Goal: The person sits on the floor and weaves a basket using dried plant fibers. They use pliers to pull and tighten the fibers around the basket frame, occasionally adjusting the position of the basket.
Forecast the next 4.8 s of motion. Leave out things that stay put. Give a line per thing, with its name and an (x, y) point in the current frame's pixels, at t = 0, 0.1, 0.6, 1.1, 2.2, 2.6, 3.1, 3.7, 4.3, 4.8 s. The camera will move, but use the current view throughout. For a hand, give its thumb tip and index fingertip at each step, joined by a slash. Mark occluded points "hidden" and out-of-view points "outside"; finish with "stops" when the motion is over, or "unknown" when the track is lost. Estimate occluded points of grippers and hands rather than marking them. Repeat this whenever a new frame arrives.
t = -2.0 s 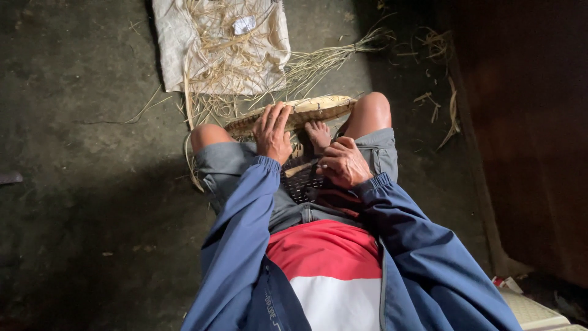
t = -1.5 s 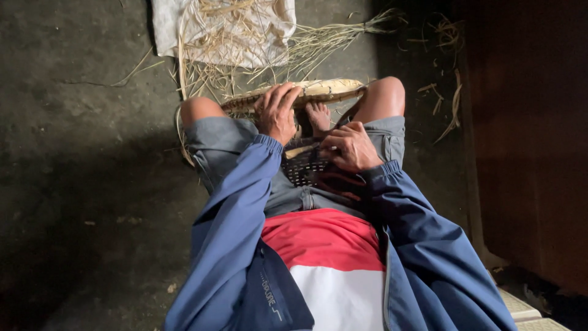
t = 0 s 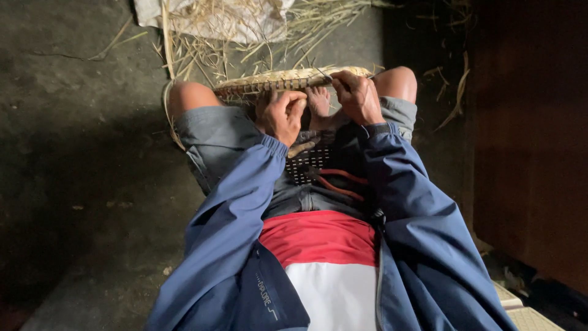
small awl with purple and white handle: (331, 78) (330, 80) (332, 81) (328, 77) (320, 79) hidden hidden hidden hidden (318, 70)
left hand: (302, 99)/(304, 96) (302, 94)/(303, 91) (301, 78)/(307, 87) (299, 78)/(310, 87) (298, 79)/(308, 92) (299, 77)/(301, 91) (299, 87)/(305, 91) (298, 76)/(299, 86) (277, 93)/(294, 103) (296, 94)/(293, 92)
right hand: (332, 81)/(330, 75) (332, 83)/(329, 76) (333, 87)/(329, 80) (334, 72)/(340, 87) (340, 68)/(338, 79) (336, 70)/(335, 81) (330, 71)/(328, 78) (312, 74)/(305, 71) (296, 91)/(271, 71) (321, 13)/(308, 20)

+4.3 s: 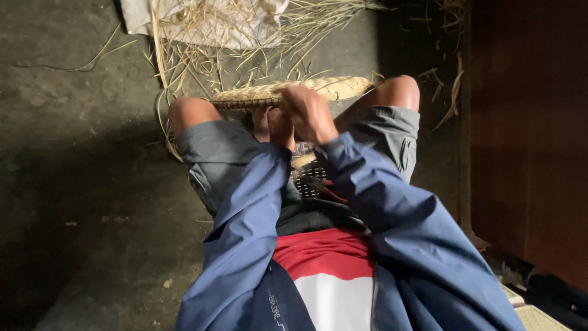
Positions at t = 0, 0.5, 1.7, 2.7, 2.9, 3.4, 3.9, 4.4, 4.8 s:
round woven bamboo basket: (290, 92) (296, 93) (289, 89) (304, 99) (307, 96) stops
small awl with purple and white handle: hidden (324, 88) hidden hidden (344, 87) (355, 90) (388, 82) (364, 167) (357, 169)
left hand: (278, 106)/(296, 115) (298, 108)/(296, 107) (304, 96)/(298, 118) (307, 105)/(308, 122) (316, 101)/(315, 87) (324, 98)/(328, 85) stops
right hand: (302, 110)/(277, 91) (328, 32)/(314, 38) (325, 58)/(314, 64) (328, 74)/(319, 78) (327, 78)/(324, 79) (341, 89)/(338, 89) (381, 84)/(376, 90) (357, 165)/(351, 159) (352, 168)/(347, 162)

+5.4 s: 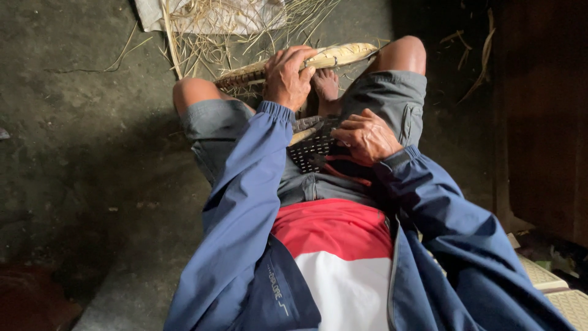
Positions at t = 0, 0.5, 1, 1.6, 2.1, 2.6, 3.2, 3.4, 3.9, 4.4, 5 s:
thin plant fiber binding strip: hidden hidden (317, 59) (320, 58) (321, 62) (357, 46) (356, 44) (334, 73) (337, 78) stops
left hand: (309, 71)/(312, 54) (311, 73)/(314, 59) (310, 69)/(314, 58) (308, 72)/(313, 50) (321, 72)/(318, 61) (311, 75)/(311, 74) (309, 78)/(310, 76) (308, 79)/(309, 78) (306, 84)/(309, 82) stops
right hand: (338, 143)/(332, 135) (353, 131)/(336, 124) (353, 97)/(343, 91) (331, 54)/(332, 52) (337, 49)/(335, 54) (431, 0)/(432, 9) (395, 25)/(397, 19) (338, 49)/(338, 45) (328, 57)/(323, 54) (328, 57)/(321, 54) (329, 57)/(320, 60)

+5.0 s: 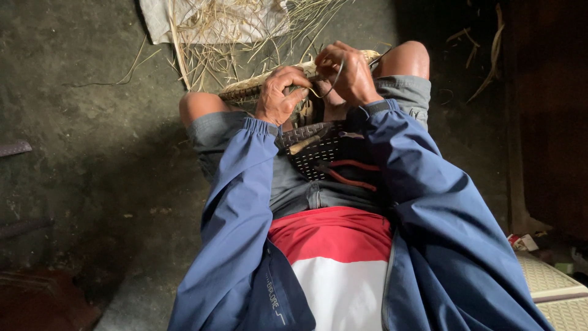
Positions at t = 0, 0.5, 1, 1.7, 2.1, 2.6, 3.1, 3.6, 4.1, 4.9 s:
thin plant fiber binding strip: (334, 85) (328, 87) (333, 85) (334, 100) (333, 100) (336, 108) (336, 112) (329, 107) (326, 92) (318, 81)
left hand: (306, 91)/(309, 89) (305, 93)/(308, 89) (306, 90)/(308, 88) (312, 75)/(309, 76) (309, 72)/(308, 77) (305, 83)/(308, 79) (302, 85)/(308, 82) (304, 83)/(309, 81) (315, 85)/(314, 78) (309, 71)/(310, 69)
right hand: (328, 63)/(319, 66) (325, 72)/(318, 74) (327, 64)/(321, 68) (315, 72)/(317, 70) (315, 63)/(315, 64) (325, 63)/(322, 64) (323, 64)/(319, 66) (321, 73)/(315, 72) (315, 65)/(319, 63) (335, 85)/(335, 79)

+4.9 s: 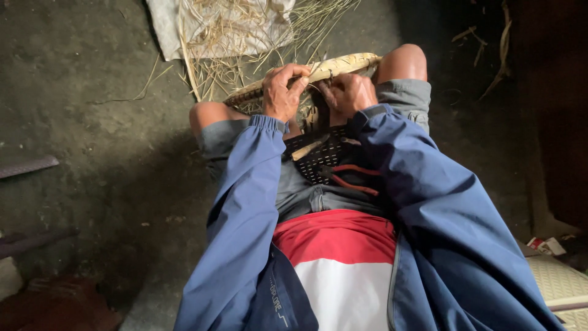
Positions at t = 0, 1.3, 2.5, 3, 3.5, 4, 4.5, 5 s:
small awl with purple and white handle: (351, 141) (351, 141) (351, 141) (309, 133) (315, 94) hidden hidden hidden
thin plant fiber binding strip: (317, 86) (318, 90) (319, 98) (314, 103) (322, 83) (330, 63) (309, 71) (315, 74)
right hand: (335, 90)/(335, 84) (306, 87)/(310, 90) (323, 112)/(322, 105) (322, 123)/(325, 128) (308, 81)/(304, 77) (419, 4)/(423, 14) (317, 62)/(313, 61) (312, 64)/(308, 64)

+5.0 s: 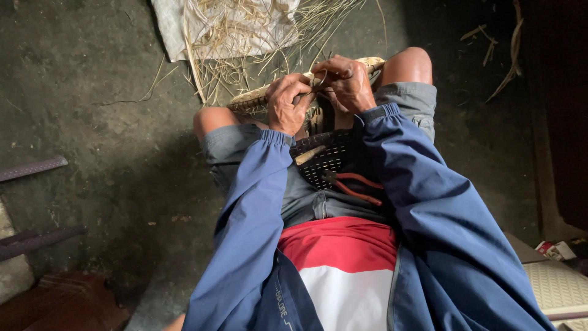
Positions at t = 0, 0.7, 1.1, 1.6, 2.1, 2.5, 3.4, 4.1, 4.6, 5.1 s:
round woven bamboo basket: (306, 84) (305, 83) (306, 83) (306, 83) (308, 83) (310, 83) (316, 84) (320, 83) (327, 80) (327, 80)
small awl with purple and white handle: hidden (338, 74) (338, 73) (340, 71) (342, 67) (343, 67) (354, 84) (359, 80) stops
thin plant fiber binding strip: (321, 82) (316, 82) (316, 90) (312, 88) (312, 83) (315, 86) (312, 106) (316, 101) (311, 83) (311, 80)
left hand: (312, 92)/(309, 92) (309, 94)/(309, 91) (311, 96)/(310, 88) (304, 93)/(304, 78) (287, 98)/(288, 95) (315, 101)/(316, 99) (316, 134)/(315, 136) (309, 126)/(313, 116) (294, 87)/(294, 72) (289, 78)/(291, 72)
right hand: (318, 71)/(314, 72) (313, 73)/(312, 77) (324, 72)/(317, 77) (314, 72)/(314, 73) (317, 72)/(318, 75) (318, 69)/(317, 72) (321, 89)/(327, 87) (329, 84)/(329, 87) stops

